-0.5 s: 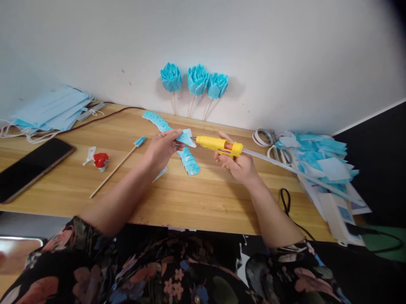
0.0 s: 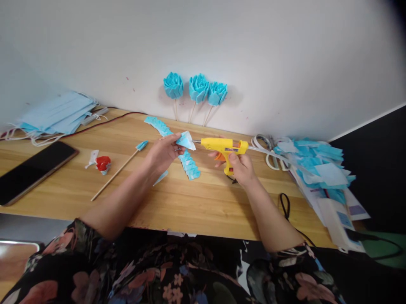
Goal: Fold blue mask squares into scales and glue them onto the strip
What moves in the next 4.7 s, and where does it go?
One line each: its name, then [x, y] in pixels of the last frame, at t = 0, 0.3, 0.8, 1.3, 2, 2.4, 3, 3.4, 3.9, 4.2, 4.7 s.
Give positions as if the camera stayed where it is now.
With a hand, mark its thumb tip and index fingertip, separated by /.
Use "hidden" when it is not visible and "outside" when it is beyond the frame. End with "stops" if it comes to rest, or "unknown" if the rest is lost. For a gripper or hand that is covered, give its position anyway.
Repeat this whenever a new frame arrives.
yellow hot glue gun: [226, 148] [225, 148] [242, 139] [237, 145] [236, 150] stops
folded blue mask square: [187, 141] [187, 141] [184, 139] [186, 140] [197, 154] [199, 158] [200, 161] [201, 159] [200, 157] [201, 162] [198, 162]
left hand: [182, 133]/[182, 139] [181, 134]/[181, 139] [180, 134]/[180, 138] [183, 135]/[181, 139] [195, 145]/[193, 153] [199, 150]/[197, 156] [200, 152]/[198, 160] [199, 141]/[200, 161] [199, 153]/[196, 159] stops
right hand: [228, 152]/[211, 147] [228, 151]/[212, 152] [245, 134]/[238, 145] [246, 139]/[237, 148] [236, 154]/[231, 149] [209, 144]/[202, 140] [206, 156]/[203, 153] [210, 153]/[208, 155] [214, 149]/[210, 141] [209, 153]/[207, 138] [207, 156]/[201, 144]

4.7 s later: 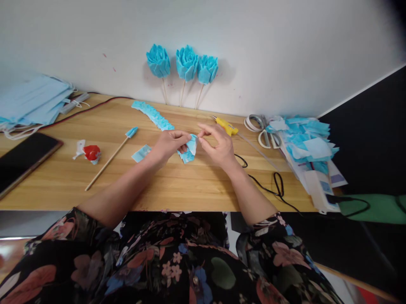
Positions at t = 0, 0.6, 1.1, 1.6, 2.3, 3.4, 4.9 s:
folded blue mask square: [192, 144] [192, 143] [191, 143] [191, 140] [193, 141] [190, 136] [195, 137]
left hand: [193, 137]/[191, 143] [193, 135]/[192, 141] [194, 132]/[191, 141] [191, 134]/[190, 139] [194, 132]/[195, 139] [192, 132]/[189, 135] [196, 133]/[193, 139]
right hand: [201, 137]/[194, 125] [202, 139]/[193, 126] [202, 140]/[192, 125] [203, 132]/[200, 120] [199, 139]/[195, 124] [193, 143]/[191, 144] [199, 138]/[199, 122]

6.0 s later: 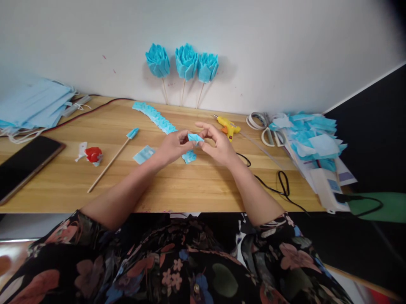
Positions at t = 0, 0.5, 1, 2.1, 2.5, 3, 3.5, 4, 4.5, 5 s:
folded blue mask square: [195, 139] [198, 132] [198, 136] [199, 142] [198, 133] [205, 129] [203, 130] [197, 134] [199, 137] [200, 138]
left hand: [196, 144]/[193, 145] [197, 141]/[193, 142] [195, 139]/[193, 142] [198, 144]/[192, 149] [196, 138]/[191, 142] [189, 123]/[191, 136] [193, 129]/[186, 139] [195, 137]/[191, 140] [198, 139]/[192, 142] [198, 139]/[193, 142]
right hand: [198, 144]/[194, 125] [199, 138]/[197, 122] [202, 135]/[199, 123] [200, 136]/[197, 124] [210, 124]/[207, 116] [210, 126]/[208, 116] [209, 127]/[206, 120] [202, 130]/[198, 125] [204, 130]/[200, 123] [203, 131]/[201, 121]

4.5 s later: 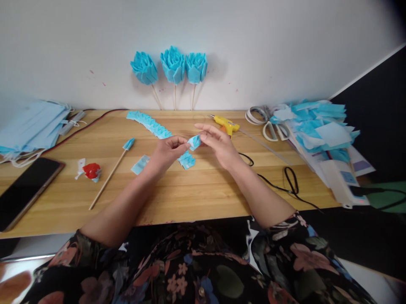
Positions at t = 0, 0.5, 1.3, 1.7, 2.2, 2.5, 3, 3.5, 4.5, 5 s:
right hand: [199, 135]/[194, 128] [198, 136]/[196, 125] [195, 143]/[190, 130] [202, 132]/[194, 128] [194, 142]/[191, 129] [206, 127]/[200, 119] [195, 139]/[193, 125] [203, 130]/[197, 119] [210, 124]/[200, 120] [201, 134]/[198, 126]

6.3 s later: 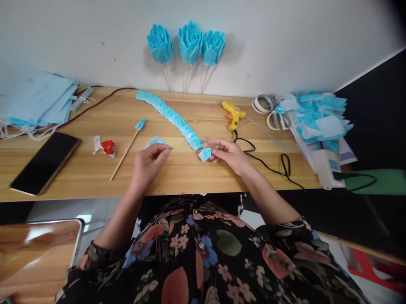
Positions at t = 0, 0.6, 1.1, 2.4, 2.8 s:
yellow hot glue gun: [235, 114] [235, 114] [233, 114] [240, 152] [224, 154]
folded blue mask square: [205, 154] [203, 162] stops
left hand: [170, 151]/[172, 151] [184, 165]/[187, 167] [183, 164]/[186, 167] [188, 139]/[191, 144] [183, 143]/[195, 146]
right hand: [209, 152]/[206, 145] [242, 126]/[241, 131] [236, 125]/[236, 124] [235, 163]/[230, 164] [223, 164]/[217, 168]

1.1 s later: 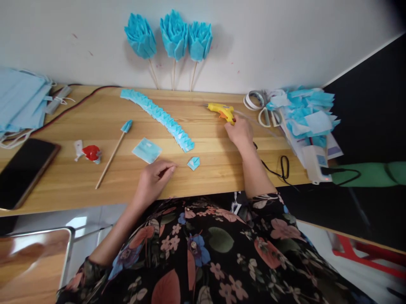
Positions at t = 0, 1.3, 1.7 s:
yellow hot glue gun: [224, 112] [229, 154] [213, 156]
left hand: [173, 168]/[176, 169] [177, 140]/[182, 145] [172, 145]/[186, 147]
right hand: [228, 124]/[228, 122] [225, 165]/[221, 165] [213, 165]/[209, 169]

